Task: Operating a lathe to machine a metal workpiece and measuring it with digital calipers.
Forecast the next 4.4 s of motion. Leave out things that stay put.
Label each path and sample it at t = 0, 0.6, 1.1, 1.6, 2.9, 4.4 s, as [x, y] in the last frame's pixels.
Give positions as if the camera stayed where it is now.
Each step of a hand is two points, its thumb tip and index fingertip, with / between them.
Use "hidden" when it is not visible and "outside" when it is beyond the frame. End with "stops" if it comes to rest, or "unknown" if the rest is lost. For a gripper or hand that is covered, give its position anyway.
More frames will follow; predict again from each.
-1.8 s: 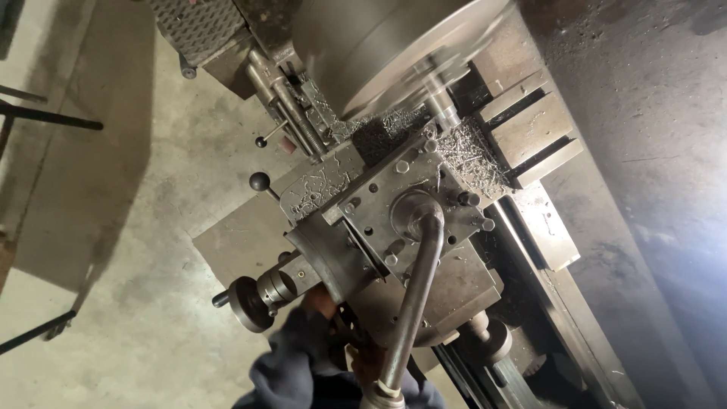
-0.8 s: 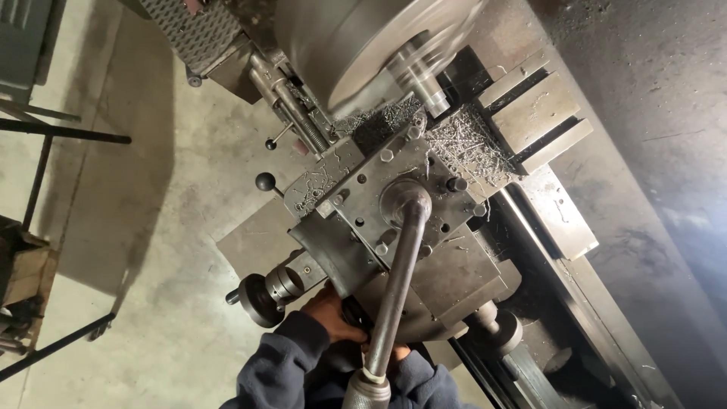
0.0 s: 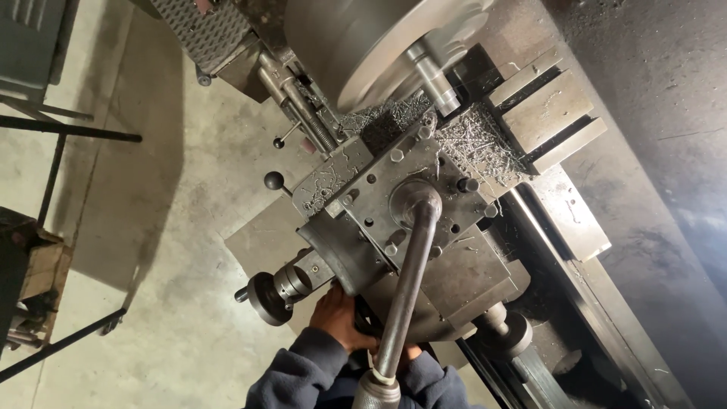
dark lathe carriage handwheel: [369, 320] [372, 322] [368, 322] [369, 321] [371, 323] [354, 288]
left hand: [378, 345]/[354, 279] [382, 343]/[348, 287] [372, 346]/[352, 295] [379, 347]/[356, 284] [385, 344]/[351, 293] [235, 237]/[239, 222]
right hand: [396, 348]/[379, 350] [379, 358]/[370, 349] [379, 359]/[374, 353] [384, 356]/[375, 350] [380, 367]/[376, 361] [380, 347]/[369, 342]

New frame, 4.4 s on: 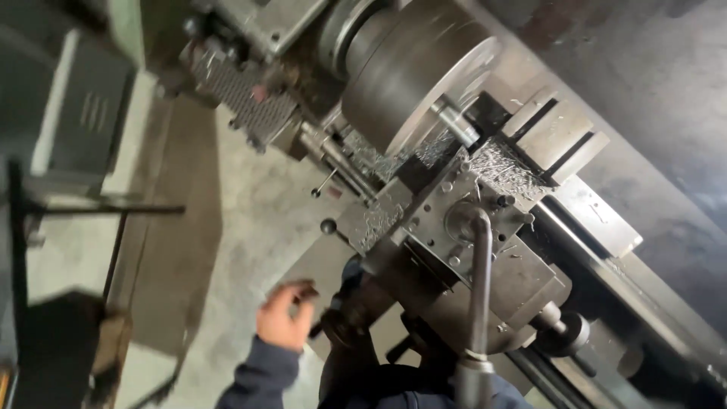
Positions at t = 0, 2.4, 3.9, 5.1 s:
orange digital calipers: hidden outside [517, 97] [522, 89]
right hand: [446, 391]/[432, 387] outside [541, 104]/[553, 74] [540, 99]/[554, 69]

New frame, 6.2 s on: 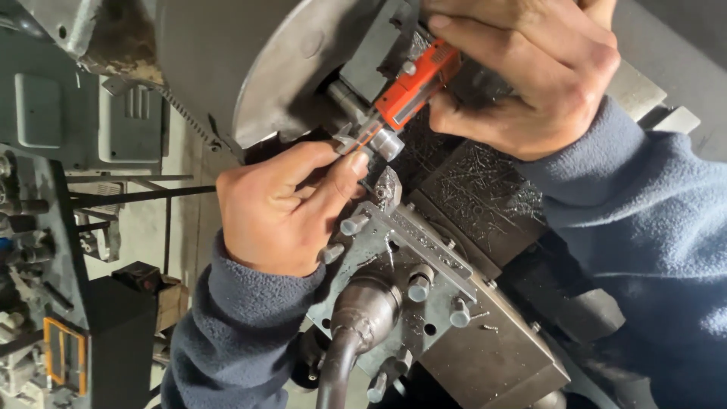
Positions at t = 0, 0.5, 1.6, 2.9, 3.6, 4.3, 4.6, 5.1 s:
orange digital calipers: [415, 86] [416, 85] [401, 97] [400, 92] [398, 96] [391, 101] [422, 111] hidden
left hand: [357, 159]/[349, 162] [349, 167]/[344, 165] [349, 168]/[345, 175] [355, 174]/[349, 173] [347, 172]/[345, 175] [345, 180]/[341, 177] [349, 194]/[353, 186] outside
right hand: [457, 87]/[454, 35] [460, 100]/[454, 30] [448, 105]/[431, 38] [448, 99]/[431, 37] [440, 102]/[429, 41] [442, 105]/[422, 44] [436, 113]/[446, 37] unknown

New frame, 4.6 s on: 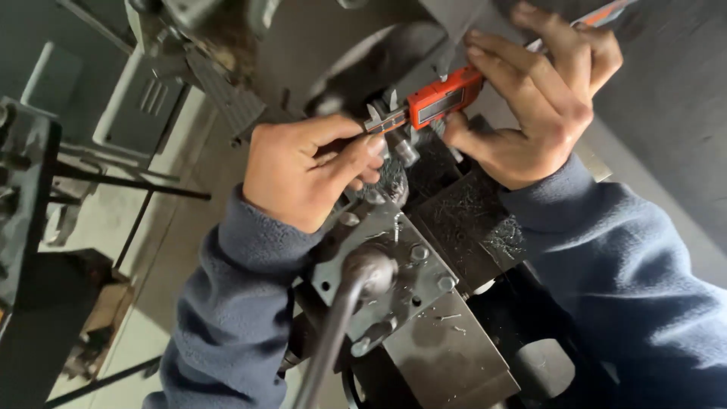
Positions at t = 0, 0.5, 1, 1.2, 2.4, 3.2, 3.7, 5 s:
orange digital calipers: [444, 98] hidden hidden outside [464, 284] [426, 269] [442, 264] [441, 276]
dark lathe carriage handwheel: hidden hidden [374, 358] [351, 342] hidden hidden hidden hidden
left hand: [373, 142]/[374, 143] outside [353, 339]/[379, 368] [336, 313]/[362, 354] [270, 178]/[292, 168] [356, 166]/[375, 148] [387, 155]/[405, 138] [457, 237]/[452, 246]

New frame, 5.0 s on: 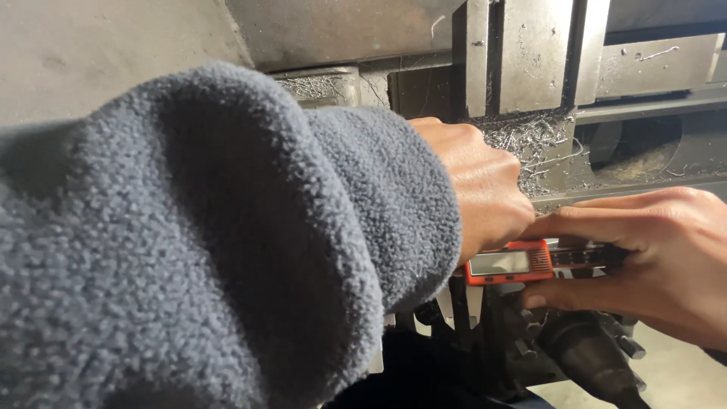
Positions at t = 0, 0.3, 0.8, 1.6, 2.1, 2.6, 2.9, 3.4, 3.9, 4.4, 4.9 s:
left hand: [478, 229]/[482, 234] [476, 221]/[478, 226] [487, 229]/[491, 233] [489, 225]/[481, 227] [479, 237]/[467, 237] [472, 239]/[461, 235] [460, 218]/[443, 226] [469, 225]/[452, 232] [470, 229]/[452, 232] [470, 189]/[477, 174] [470, 197]/[476, 182]

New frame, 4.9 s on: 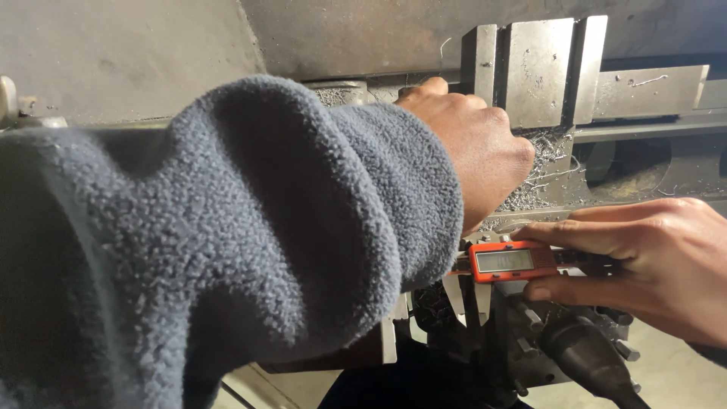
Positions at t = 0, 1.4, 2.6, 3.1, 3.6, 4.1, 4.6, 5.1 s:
orange digital calipers: [512, 261] outside hidden outside outside outside outside outside
left hand: [486, 193]/[491, 178] [442, 186]/[466, 127] unknown
right hand: [537, 297]/[521, 226] outside unknown

